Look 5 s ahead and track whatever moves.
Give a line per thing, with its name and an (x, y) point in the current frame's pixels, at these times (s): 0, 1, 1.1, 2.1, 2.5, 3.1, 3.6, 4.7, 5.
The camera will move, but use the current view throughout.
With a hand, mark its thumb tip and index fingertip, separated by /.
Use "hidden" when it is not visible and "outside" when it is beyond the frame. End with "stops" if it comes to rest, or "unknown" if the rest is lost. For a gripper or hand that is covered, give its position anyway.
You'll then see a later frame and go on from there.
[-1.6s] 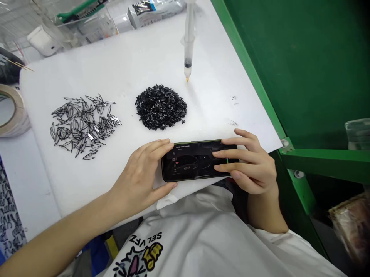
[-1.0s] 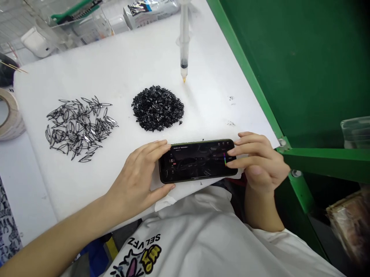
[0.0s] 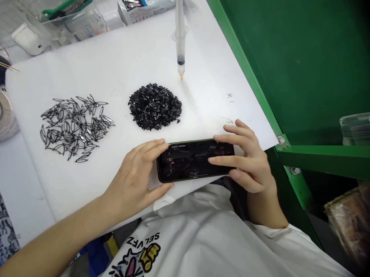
left hand: (170, 181)/(168, 145) (171, 181)/(170, 145) (170, 180)/(169, 152) (169, 180)/(165, 160) (169, 180)/(165, 158) (169, 180)/(166, 151) (161, 182)/(168, 176) (164, 183)/(170, 174) (164, 183)/(171, 176)
right hand: (230, 171)/(209, 164) (248, 164)/(225, 166) (235, 167)/(216, 167) (247, 162)/(223, 160) (248, 159)/(226, 160) (249, 147)/(231, 153) (232, 157)/(219, 161) (230, 160)/(218, 164) (222, 168)/(209, 168)

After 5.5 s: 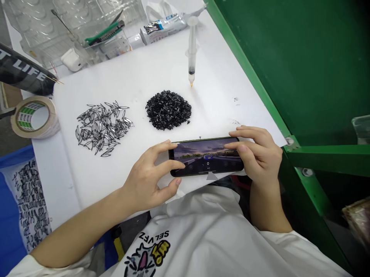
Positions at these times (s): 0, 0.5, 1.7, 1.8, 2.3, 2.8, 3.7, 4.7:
left hand: (176, 176)/(182, 169) (176, 174)/(181, 165) (177, 176)/(184, 168) (178, 177)/(186, 168) (180, 182)/(190, 169) (179, 180)/(186, 168) (181, 182)/(190, 167) (183, 185)/(190, 168)
right hand: (239, 146)/(226, 148) (238, 153)/(225, 157) (244, 159)/(235, 166) stops

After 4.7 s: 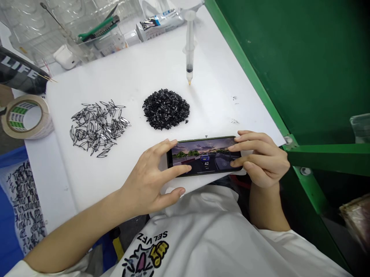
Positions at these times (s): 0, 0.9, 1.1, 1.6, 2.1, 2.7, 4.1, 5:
left hand: (181, 186)/(189, 169) (178, 184)/(189, 170) (178, 185)/(189, 171) (179, 181)/(182, 164) (173, 174)/(180, 164) (173, 168)/(172, 144) (166, 163)/(169, 145) (170, 170)/(176, 154)
right hand: (243, 160)/(233, 167) (244, 160)/(234, 166) (244, 160)/(234, 166) (243, 160)/(233, 166) (244, 160)/(233, 166) (243, 160)/(232, 166) (251, 145)/(236, 146) (248, 141)/(237, 142)

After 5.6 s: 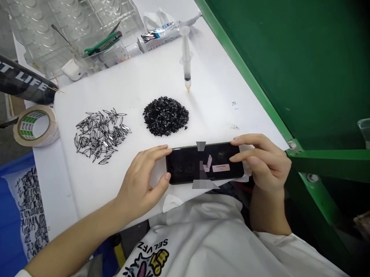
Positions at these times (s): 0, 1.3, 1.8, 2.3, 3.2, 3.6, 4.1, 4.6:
right hand: (247, 155)/(233, 159) (255, 152)/(240, 157) (253, 152)/(237, 155) (253, 154)/(236, 159) (244, 159)/(230, 157) (235, 161)/(221, 162) (236, 164)/(223, 167) (235, 170)/(220, 173)

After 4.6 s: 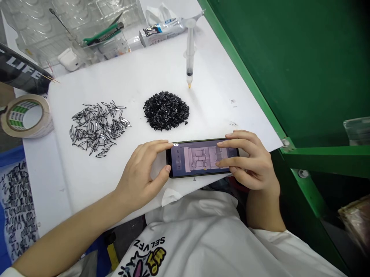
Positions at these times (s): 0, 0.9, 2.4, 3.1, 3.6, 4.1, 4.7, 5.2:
right hand: (233, 164)/(219, 167) (236, 159)/(217, 157) (239, 153)/(226, 159) (233, 160)/(218, 158) (243, 155)/(227, 156) (258, 145)/(237, 149) (237, 151)/(222, 154) (244, 146)/(227, 149)

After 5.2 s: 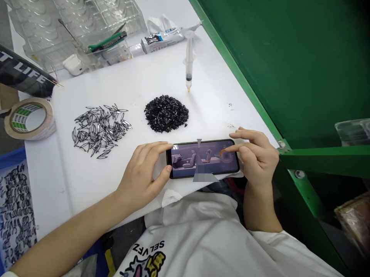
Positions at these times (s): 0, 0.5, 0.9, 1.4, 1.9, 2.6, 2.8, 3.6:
right hand: (241, 147)/(226, 150) (238, 152)/(223, 155) (240, 150)/(225, 153) (236, 155)/(223, 158) (246, 147)/(230, 148) (246, 153)/(231, 155) (245, 157)/(230, 160) (245, 152)/(230, 154)

